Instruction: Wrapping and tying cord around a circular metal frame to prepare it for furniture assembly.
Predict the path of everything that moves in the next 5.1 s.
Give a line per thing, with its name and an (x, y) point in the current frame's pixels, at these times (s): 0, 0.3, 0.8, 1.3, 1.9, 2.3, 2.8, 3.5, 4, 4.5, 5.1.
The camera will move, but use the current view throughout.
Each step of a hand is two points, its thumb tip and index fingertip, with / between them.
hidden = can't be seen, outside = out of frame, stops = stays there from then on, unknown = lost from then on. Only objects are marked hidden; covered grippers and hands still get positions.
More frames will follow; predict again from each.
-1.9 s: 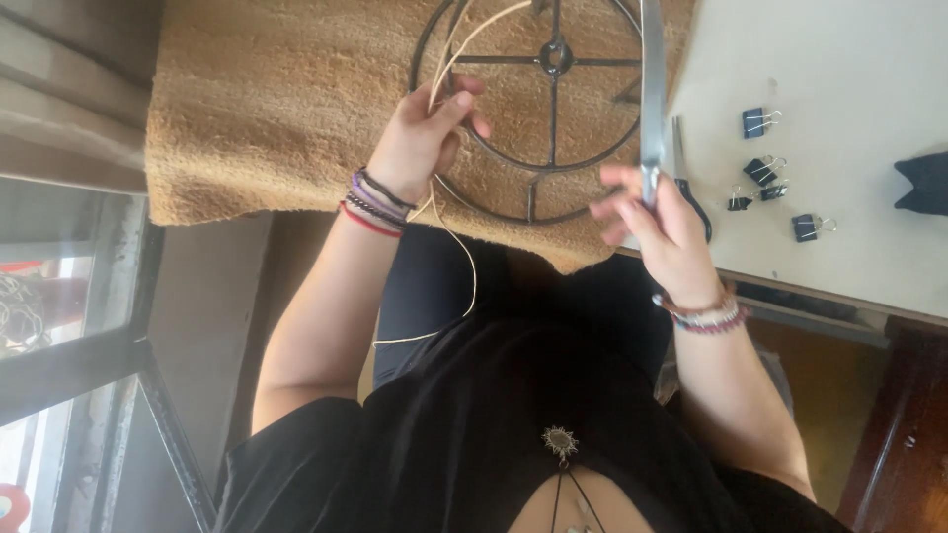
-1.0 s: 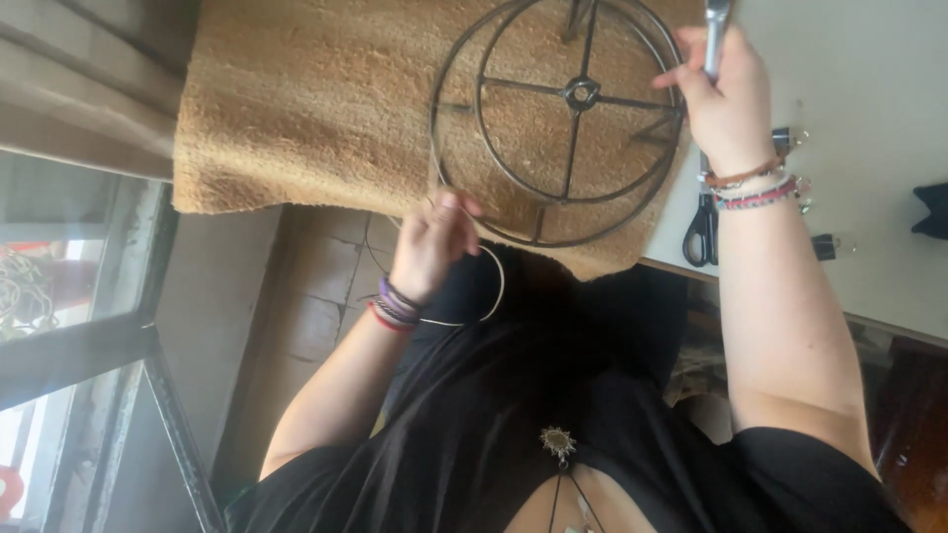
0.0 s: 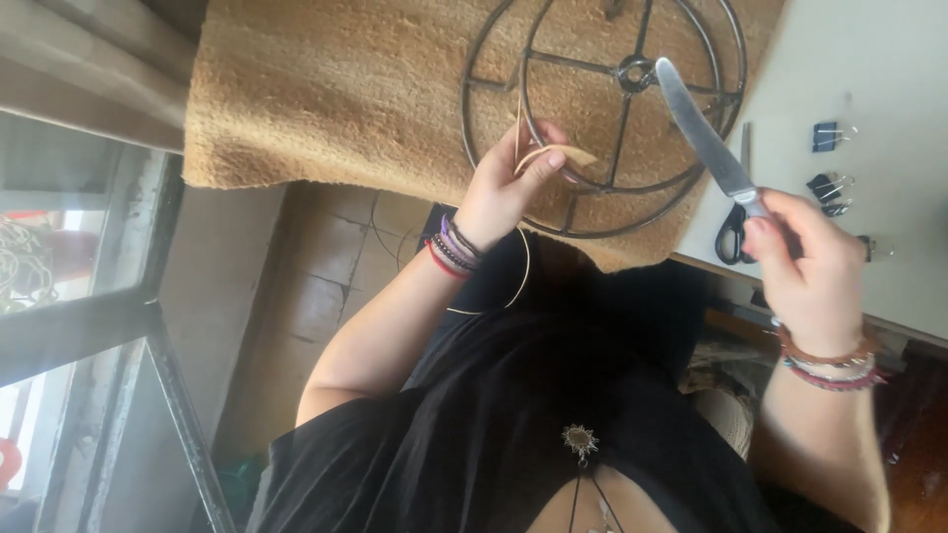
circular metal frame with cross spokes: (634, 74) (634, 74) (634, 74) (634, 74) (661, 64) (634, 67) stops
silver table knife: (721, 166) (683, 140) (749, 130) (805, 121) outside (762, 7) (658, 212) (722, 129) (641, 62) (829, 111) (890, 90)
long beige cord: (521, 155) (504, 158) (466, 148) (454, 87) (517, 141) (457, 165) (439, 203) (505, 236) (541, 243) (542, 235) (573, 210)
left hand: (563, 156)/(562, 145) (550, 158)/(538, 162) (473, 152)/(493, 179) (466, 90)/(493, 70) (568, 160)/(567, 151) (466, 164)/(493, 163) (451, 191)/(481, 205) (514, 227)/(528, 202) (558, 201)/(598, 177) (565, 203)/(596, 178) (598, 194)/(605, 172)
right hand: (757, 221)/(754, 200) (740, 168)/(738, 137) (651, 142)/(672, 195) (801, 190)/(809, 178) (762, 45)/(736, 45) (758, 42)/(770, 15) (697, 252)/(685, 225) (743, 203)/(763, 162) (681, 79)/(693, 99) (829, 194)/(838, 172) (858, 169)/(893, 122)

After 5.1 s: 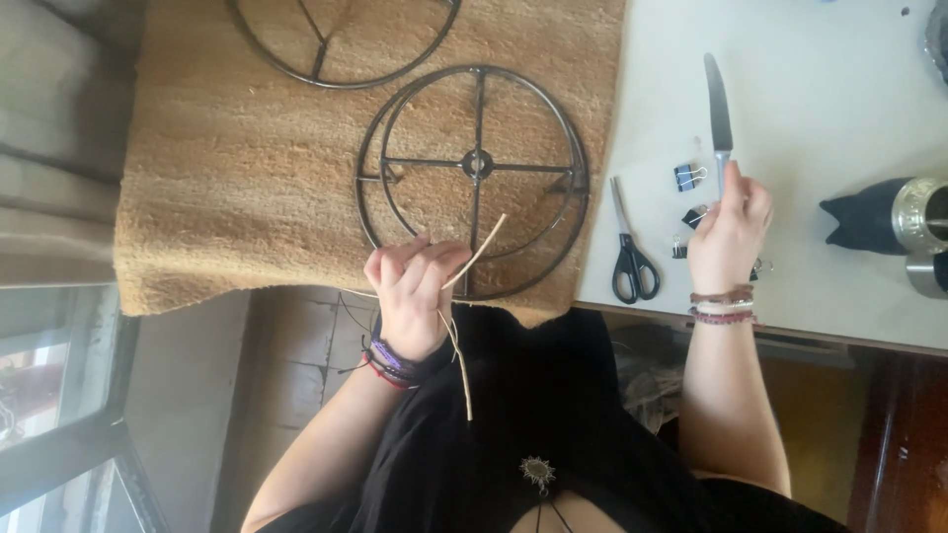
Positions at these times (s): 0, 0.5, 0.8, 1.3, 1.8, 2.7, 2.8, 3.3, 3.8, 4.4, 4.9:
circular metal frame with cross spokes: (476, 163) (476, 163) (476, 163) (476, 163) (476, 163) (476, 163) (476, 163) (476, 163) (476, 163) (476, 163) (491, 186)
long beige cord: (447, 293) (470, 306) (544, 308) (556, 308) (507, 312) (370, 262) (417, 305) (424, 311) (403, 295) (450, 227) (420, 228)
left hand: (463, 277)/(472, 254) (484, 291)/(494, 274) (551, 298)/(562, 294) (579, 327)/(581, 302) (494, 316)/(509, 305) (558, 12)/(531, 21) (589, 24)/(599, 32) (578, 82)/(605, 63) (437, 56)/(431, 5) (409, 225)/(449, 207) (460, 214)/(479, 201)
right hand: (722, 202)/(731, 162) (722, 199)/(724, 161) (681, 225)/(676, 199) (612, 288)/(592, 288) (575, 297)/(545, 296) (553, 244)/(533, 238) (553, 246)/(537, 245) (546, 239)/(533, 237) (559, 241)/(540, 236) (497, 262)/(497, 237) (522, 273)/(517, 259)

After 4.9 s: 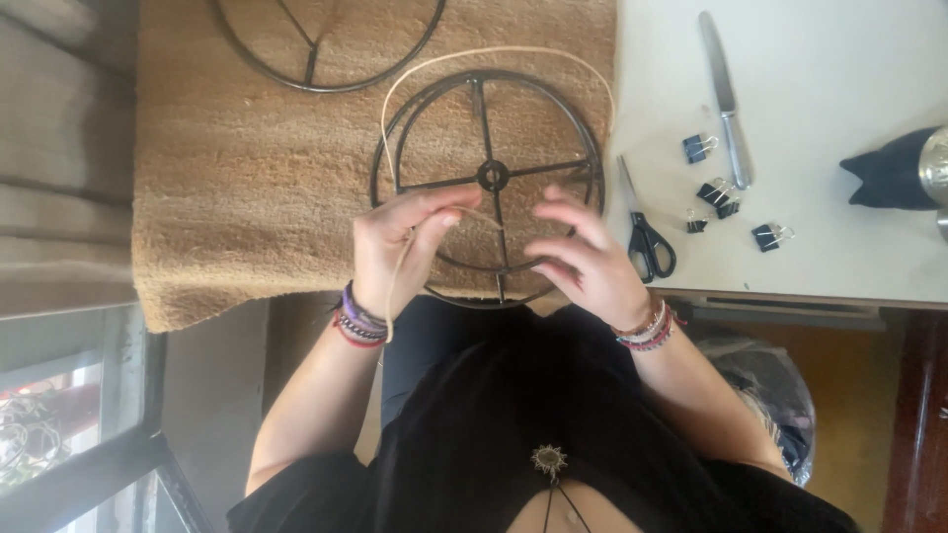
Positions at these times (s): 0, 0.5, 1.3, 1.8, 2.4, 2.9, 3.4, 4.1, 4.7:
long beige cord: (422, 225) (466, 235) (406, 201) (406, 161) (421, 163) (450, 244) (468, 240) (474, 245) (504, 245)
left hand: (461, 207)/(479, 193) (503, 183)/(516, 174) (382, 137)/(362, 101) unknown
right hand: (530, 261)/(524, 247) (520, 261)/(517, 202) (515, 243)/(506, 197) (516, 246)/(504, 202) (519, 248)/(508, 203) (517, 244)/(505, 199) (539, 241)/(511, 194) (535, 239)/(507, 199) (526, 230)/(505, 197)

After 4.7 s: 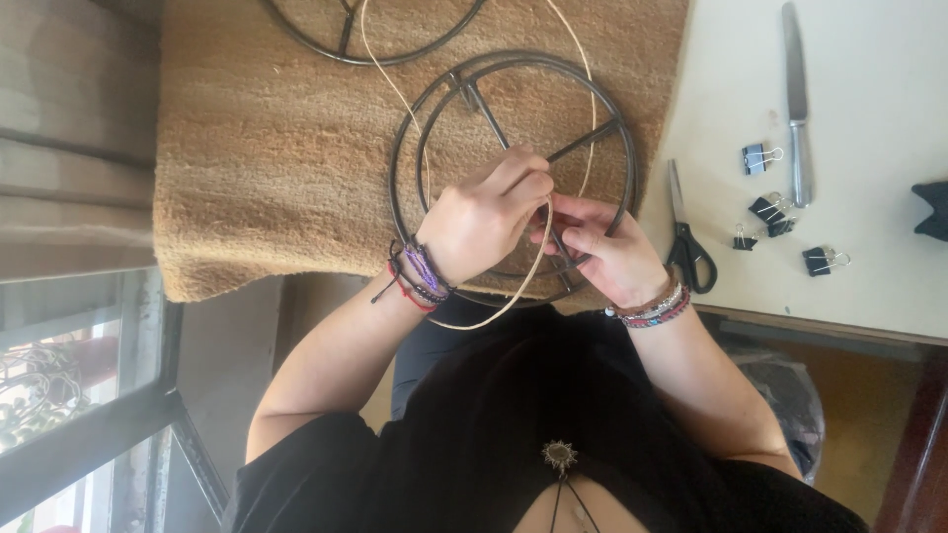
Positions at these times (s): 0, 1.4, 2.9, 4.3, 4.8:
long beige cord: (541, 252) (447, 303) (485, 217) (534, 255) (528, 279)
left hand: (544, 190)/(547, 191) (518, 247)/(511, 239) (480, 236)/(478, 218) (556, 176)/(553, 171) (535, 200)/(536, 197)

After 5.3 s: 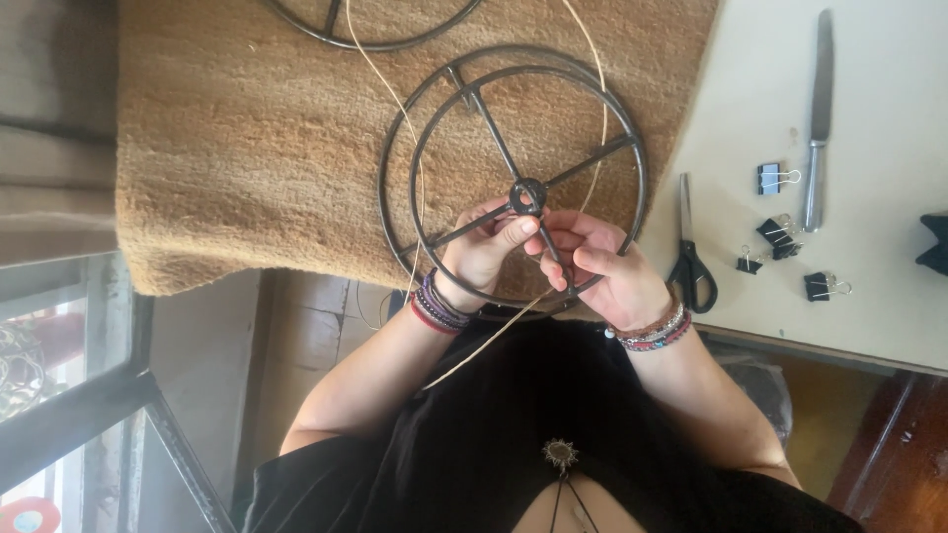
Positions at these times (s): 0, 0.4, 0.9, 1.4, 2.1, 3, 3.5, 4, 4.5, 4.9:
circular metal frame with cross spokes: (527, 195) (528, 196) (527, 195) (529, 198) (524, 180) (523, 173) (526, 194) stops
long beige cord: (526, 306) (526, 310) (531, 304) (533, 301) (592, 211) (607, 157) (603, 210) (590, 232) (546, 241) (572, 221)
left hand: (546, 220)/(544, 204) (543, 218)/(538, 201) (529, 204)/(527, 219) (583, 205)/(577, 201) (539, 240)/(541, 241) (622, 221)/(607, 221) (612, 378)/(648, 352) (562, 245)/(576, 232) (517, 255)/(521, 247) (539, 245)/(518, 242)
right hand: (576, 256)/(541, 221) (565, 262)/(543, 229) (562, 262)/(539, 231) (563, 260)/(538, 231) (562, 258)/(545, 235) (536, 233)/(540, 215) (557, 257)/(533, 232) stops

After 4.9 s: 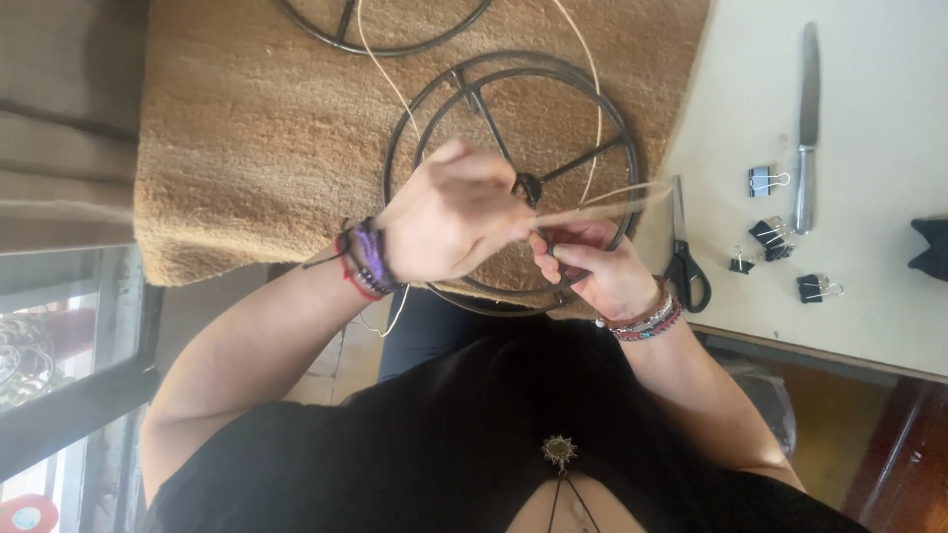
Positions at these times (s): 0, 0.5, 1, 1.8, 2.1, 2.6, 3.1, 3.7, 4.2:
long beige cord: (563, 216) (548, 281) (557, 297) (551, 280) (542, 293) (523, 265) (532, 272) (542, 272) (546, 271)
left hand: (528, 234)/(510, 233) (512, 269)/(489, 259) (512, 271)/(497, 257) (495, 226)/(526, 222) (511, 228)/(530, 227) (542, 243)/(547, 228) (557, 228)/(551, 226) (564, 214)/(567, 206) (551, 199)/(562, 192)
right hand: (556, 254)/(533, 223) (569, 250)/(543, 228) (642, 327)/(650, 324) (725, 279)/(696, 241) (590, 227)/(569, 207) (541, 216)/(536, 224) (581, 224)/(564, 217) (602, 213)/(591, 217) (597, 219)/(578, 211)

